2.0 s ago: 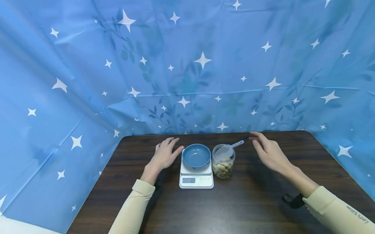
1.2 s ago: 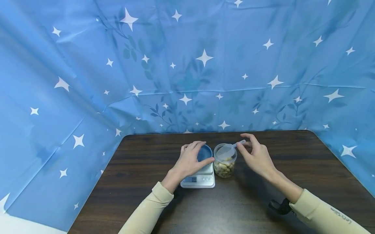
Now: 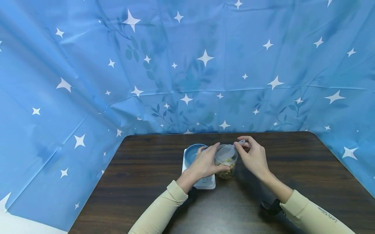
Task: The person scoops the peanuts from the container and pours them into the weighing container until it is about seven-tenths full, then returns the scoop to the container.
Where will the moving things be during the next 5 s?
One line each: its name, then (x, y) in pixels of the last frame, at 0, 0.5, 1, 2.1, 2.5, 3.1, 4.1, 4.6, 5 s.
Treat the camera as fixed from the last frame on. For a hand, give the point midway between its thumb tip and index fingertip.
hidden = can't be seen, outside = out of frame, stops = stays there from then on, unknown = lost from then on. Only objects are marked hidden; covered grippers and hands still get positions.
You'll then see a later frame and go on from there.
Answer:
translucent plastic scoop: (228, 151) (228, 149) (231, 144) (227, 148) stops
right hand: (239, 141) (240, 135) (241, 130) (228, 140) (230, 136) (234, 133) (235, 132) stops

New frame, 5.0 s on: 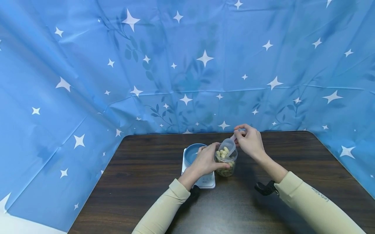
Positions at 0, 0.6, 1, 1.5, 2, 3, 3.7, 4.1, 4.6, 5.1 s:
translucent plastic scoop: (228, 146) (227, 146) (229, 143) (229, 144) (231, 143) (234, 140) (235, 138) (233, 136) (226, 136) (214, 140)
left hand: (228, 154) (229, 155) (228, 154) (228, 154) (228, 154) (228, 154) (222, 152) (209, 152) (200, 155) (199, 156)
right hand: (237, 131) (236, 131) (240, 128) (241, 128) (243, 127) (252, 127) (254, 126) (253, 124) (244, 124) (229, 125)

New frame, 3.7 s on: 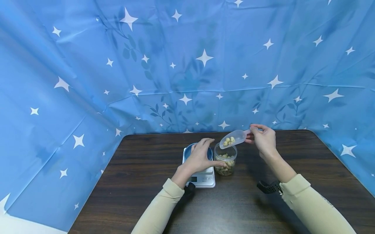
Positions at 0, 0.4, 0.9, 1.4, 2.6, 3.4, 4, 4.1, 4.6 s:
translucent plastic scoop: (235, 138) (233, 136) (226, 136) (214, 140) (223, 136) (232, 143) (228, 148) stops
left hand: (222, 152) (209, 151) (200, 155) (199, 155) (203, 153) (223, 152) (228, 152) stops
right hand: (254, 126) (253, 124) (244, 124) (229, 124) (239, 121) (241, 127) (229, 137) (228, 138) (227, 133)

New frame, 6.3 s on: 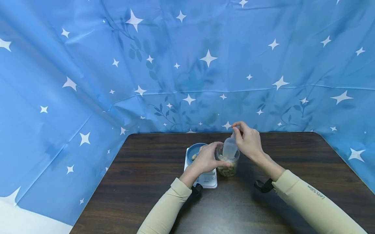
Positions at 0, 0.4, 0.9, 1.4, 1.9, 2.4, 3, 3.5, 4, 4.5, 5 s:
translucent plastic scoop: (230, 146) (228, 148) (226, 149) (227, 147) (230, 145) (233, 144) (236, 142) (238, 141) (238, 140) (237, 138) (233, 136)
left hand: (230, 154) (230, 154) (230, 154) (230, 154) (230, 154) (230, 154) (230, 154) (230, 154) (230, 153) (221, 152) (207, 154)
right hand: (236, 127) (233, 130) (235, 132) (237, 130) (242, 129) (247, 128) (252, 127) (256, 127) (256, 127) (257, 124) (251, 122)

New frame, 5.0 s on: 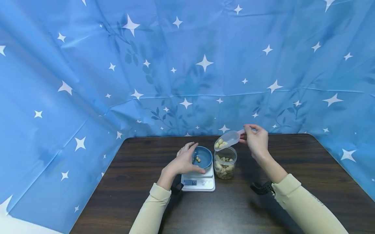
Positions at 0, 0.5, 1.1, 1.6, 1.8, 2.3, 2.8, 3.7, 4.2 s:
translucent plastic scoop: (230, 139) (222, 140) (216, 142) (216, 141) (218, 140) (232, 141) (231, 147) (224, 150) (224, 150)
left hand: (205, 157) (198, 158) (198, 159) (198, 159) (198, 158) (217, 156) (228, 155) stops
right hand: (248, 125) (239, 124) (230, 125) (231, 124) (234, 124) (250, 125) (240, 133) (224, 144) (223, 143)

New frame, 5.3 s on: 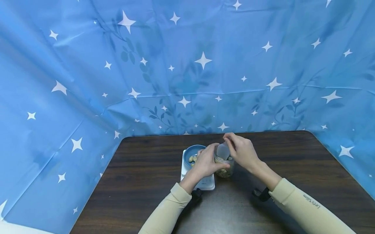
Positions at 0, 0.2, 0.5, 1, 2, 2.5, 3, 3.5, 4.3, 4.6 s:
translucent plastic scoop: (223, 150) (223, 150) (224, 150) (225, 148) (224, 151) (226, 150) (227, 149) (228, 148) (232, 145) (234, 144)
right hand: (227, 139) (228, 137) (230, 134) (232, 132) (232, 134) (236, 133) (240, 132) (242, 131) (247, 131) (250, 131)

